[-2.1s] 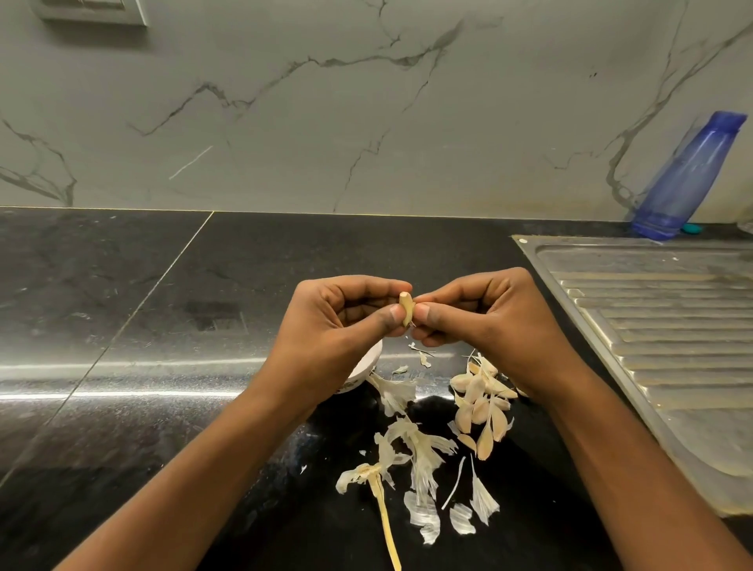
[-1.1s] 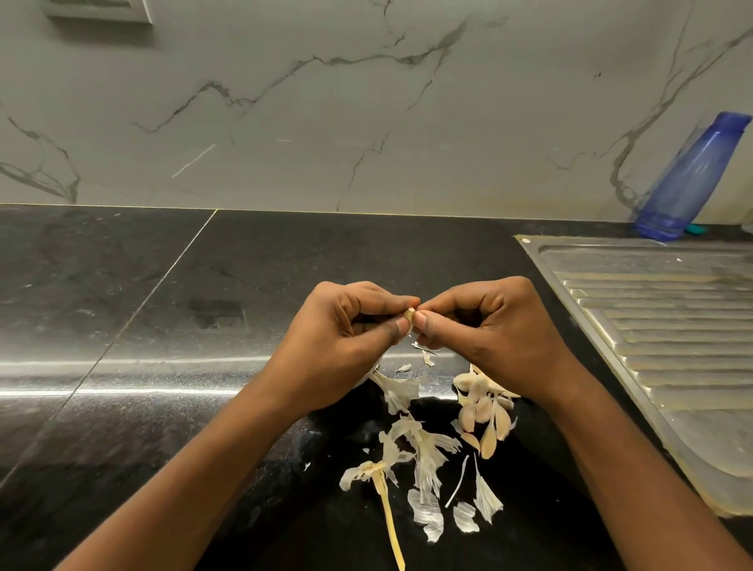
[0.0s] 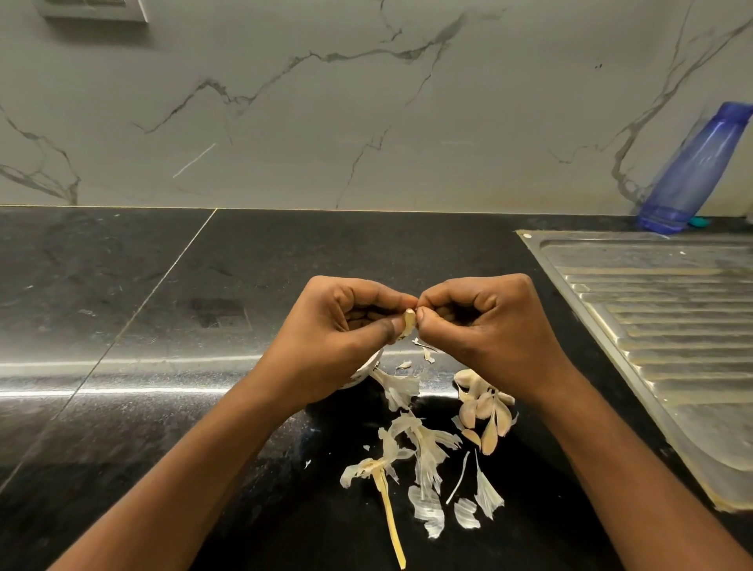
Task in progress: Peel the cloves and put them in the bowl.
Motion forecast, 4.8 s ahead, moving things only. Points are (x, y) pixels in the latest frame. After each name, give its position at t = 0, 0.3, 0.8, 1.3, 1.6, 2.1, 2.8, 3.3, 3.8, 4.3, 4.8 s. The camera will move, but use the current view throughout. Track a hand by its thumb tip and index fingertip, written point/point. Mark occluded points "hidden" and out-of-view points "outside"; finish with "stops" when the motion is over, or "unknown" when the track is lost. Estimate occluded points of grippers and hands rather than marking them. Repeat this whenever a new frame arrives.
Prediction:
slim garlic clove: (409, 320) (407, 323) (402, 312) (403, 317) (404, 318) (402, 315) (398, 306) (403, 306) (413, 309) (398, 288) (391, 291)
left hand: (398, 324)/(412, 303) (400, 319)/(408, 299) (393, 315)/(397, 292) (396, 317)/(401, 295) (398, 320)/(402, 297) (395, 314)/(399, 295) (389, 305)/(389, 283) (388, 303)/(397, 285) (404, 307)/(413, 291) (382, 280)/(406, 279) (375, 275)/(396, 288)
right hand: (420, 313)/(414, 318) (416, 310)/(413, 316) (413, 319)/(411, 317) (420, 319)/(414, 321) (423, 316)/(416, 314) (415, 314)/(413, 318) (413, 322)/(407, 315) (417, 317)/(415, 322) (418, 308)/(420, 313) (441, 308)/(436, 317) (442, 319)/(446, 331)

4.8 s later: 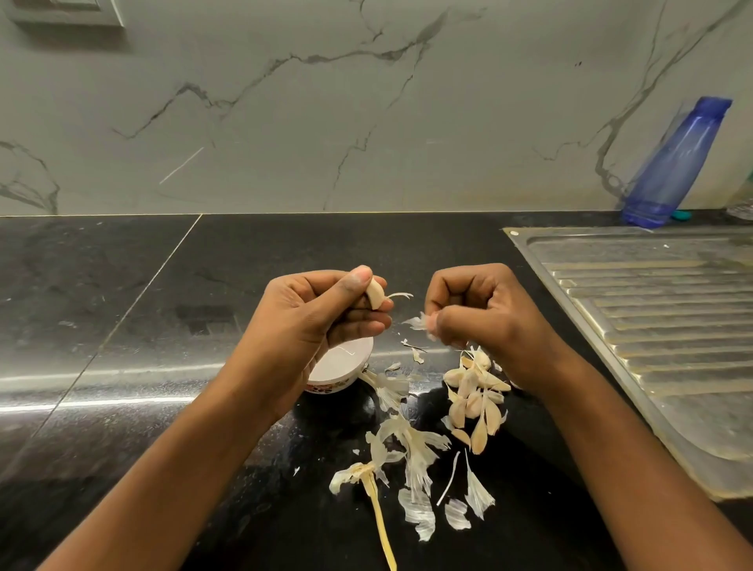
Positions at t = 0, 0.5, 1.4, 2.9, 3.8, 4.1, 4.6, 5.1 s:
slim garlic clove: (375, 293) (388, 313) (392, 306) (383, 302) (387, 310) (388, 309) (382, 313) (381, 310)
left hand: (359, 278)/(381, 289) (379, 306)/(386, 295) (383, 315)/(388, 292) (371, 306)/(386, 290) (383, 316)/(385, 297) (379, 314)/(387, 296) (379, 317)/(398, 302) (380, 306)/(396, 302)
right hand: (428, 320)/(432, 331) (413, 307)/(414, 324) (408, 315)/(405, 321) (429, 310)/(434, 343) (404, 320)/(399, 322) (405, 320)/(402, 325) (426, 300)/(423, 309) (413, 326)/(411, 317)

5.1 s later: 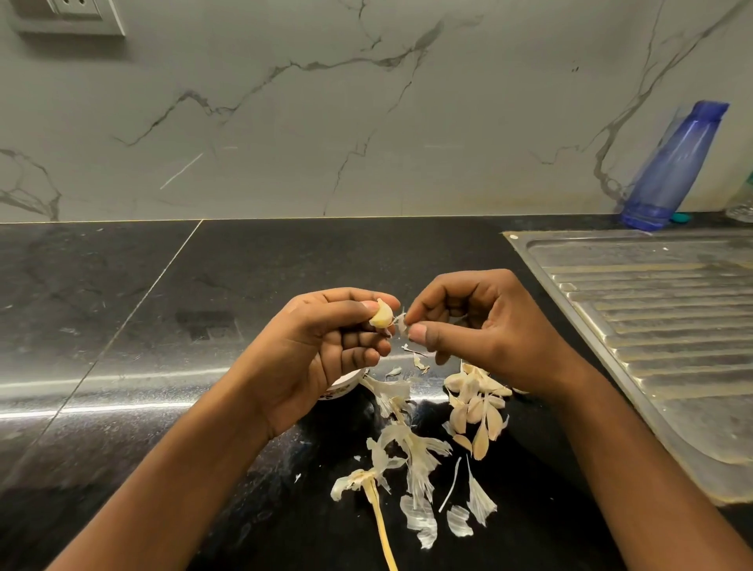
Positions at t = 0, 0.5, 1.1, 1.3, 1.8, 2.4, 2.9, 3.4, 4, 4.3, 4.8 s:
slim garlic clove: (381, 316) (383, 306) (387, 295) (393, 305) (395, 317) (401, 318) (391, 305) (385, 303) (395, 316) (396, 314) (386, 296)
left hand: (381, 312)/(396, 307) (373, 307)/(390, 300) (388, 313)/(392, 311) (393, 326)/(394, 313) (392, 328)/(399, 312) (392, 332)/(402, 313) (384, 313)/(393, 298) (377, 305)/(386, 295) (392, 319)/(396, 306) (388, 317)/(396, 304) (374, 302)/(390, 286)
right hand: (413, 332)/(412, 322) (405, 314)/(397, 297) (417, 295)/(414, 297) (418, 303)/(409, 300) (410, 315)/(403, 309) (412, 310)/(406, 311) (411, 300)/(403, 303) (412, 322)/(407, 315) (404, 316)/(403, 316) (407, 312)/(405, 312) (420, 324)/(414, 320)

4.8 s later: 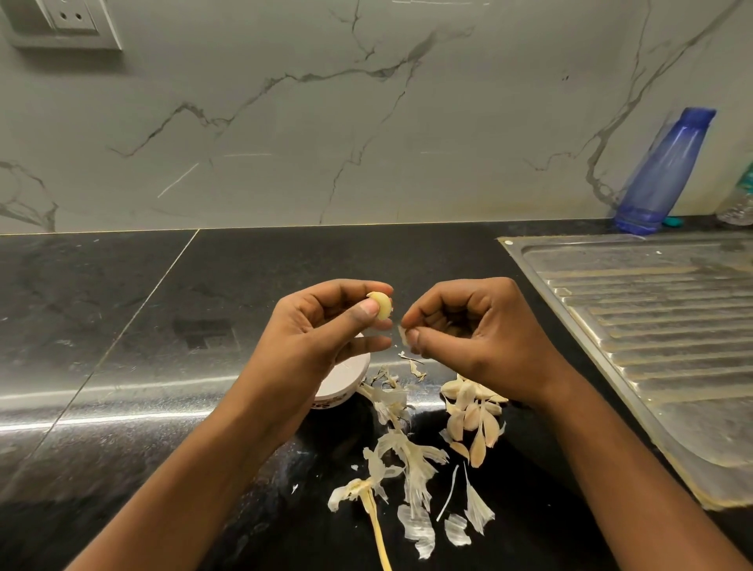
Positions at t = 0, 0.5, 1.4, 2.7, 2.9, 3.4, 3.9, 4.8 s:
slim garlic clove: (381, 305) (385, 310) (386, 312) (396, 322) (394, 318) (390, 318) (360, 317) (331, 387)
left hand: (369, 311)/(385, 295) (371, 313)/(386, 295) (370, 313)/(387, 293) (381, 321)/(390, 314) (380, 318)/(396, 315) (378, 325)/(397, 297) (354, 326)/(355, 288) (328, 355)/(328, 342)
right hand: (416, 332)/(409, 328) (406, 321)/(400, 313) (412, 318)/(411, 322) (410, 327)/(411, 339) (410, 324)/(407, 331) (424, 304)/(415, 313) (427, 322)/(423, 346) (414, 370)/(420, 375)

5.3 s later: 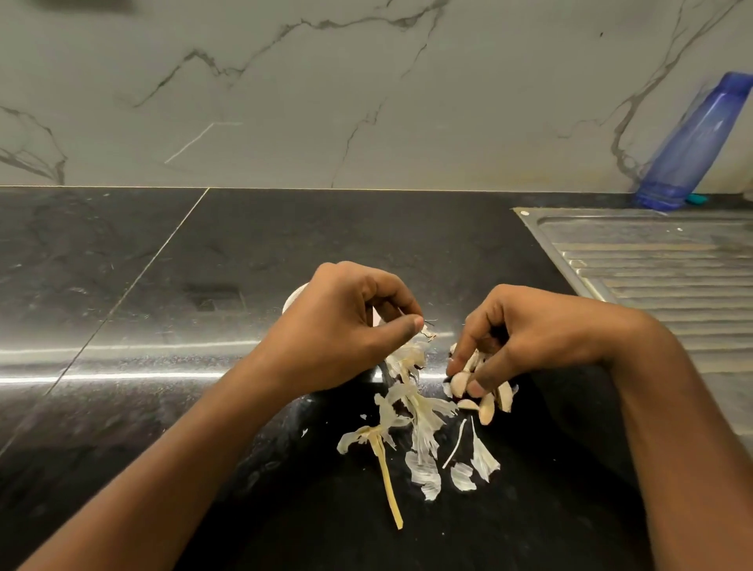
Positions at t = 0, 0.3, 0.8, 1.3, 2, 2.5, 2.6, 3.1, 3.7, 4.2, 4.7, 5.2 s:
garlic clove with long thin tip: (460, 384) (444, 318) (433, 283) (414, 271) (406, 282) (403, 287) (402, 286) (402, 269) (404, 280) (404, 292) (406, 298) (407, 285)
left hand: (419, 321)/(419, 324) (420, 329)/(421, 311) (419, 299)/(417, 294) (406, 287)/(411, 257) (404, 289)/(409, 268) (399, 292)/(406, 281) (399, 291)/(406, 282) (398, 281)/(399, 254) (397, 286)/(407, 261) (396, 292)/(410, 270) (397, 294)/(412, 274) (401, 290)/(401, 257)
right hand: (467, 392)/(451, 375) (451, 324)/(443, 316) (443, 304)/(435, 280) (432, 281)/(412, 272) (423, 286)/(415, 286) (417, 288)/(410, 292) (416, 286)/(411, 291) (423, 274)/(417, 274) (414, 282)/(406, 278) (416, 293)/(408, 287) (421, 299)/(413, 293) (421, 288)/(412, 277)

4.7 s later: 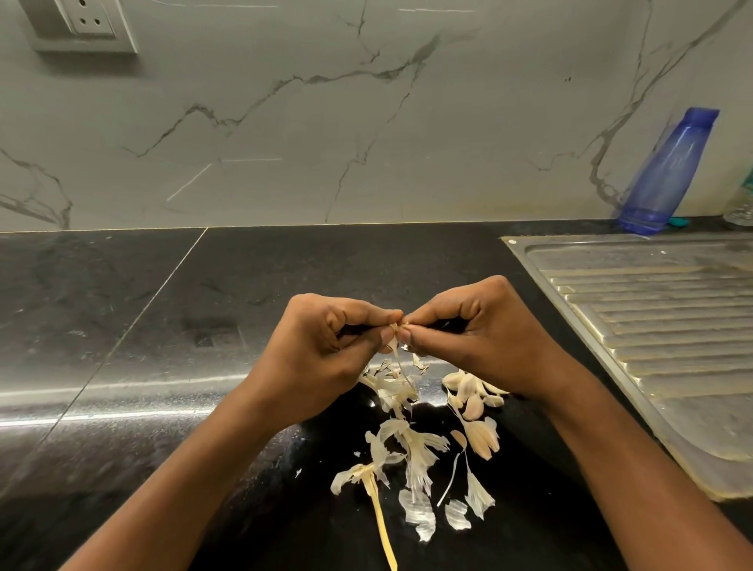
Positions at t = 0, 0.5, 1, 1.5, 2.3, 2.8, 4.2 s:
garlic clove with long thin tip: (394, 333) (395, 321) (391, 308) (390, 317) (384, 300) (391, 309) (391, 307)
left hand: (386, 330)/(399, 310) (388, 327)/(388, 294) (385, 328)/(387, 299) (387, 333)/(386, 307) (372, 314)/(384, 282) (383, 327)/(385, 298) (387, 321)/(385, 295)
right hand: (409, 334)/(401, 328) (409, 323)/(400, 312) (408, 312)/(399, 303) (401, 316)/(397, 313) (422, 304)/(421, 303) (408, 315)/(403, 314) (408, 312)/(401, 315)

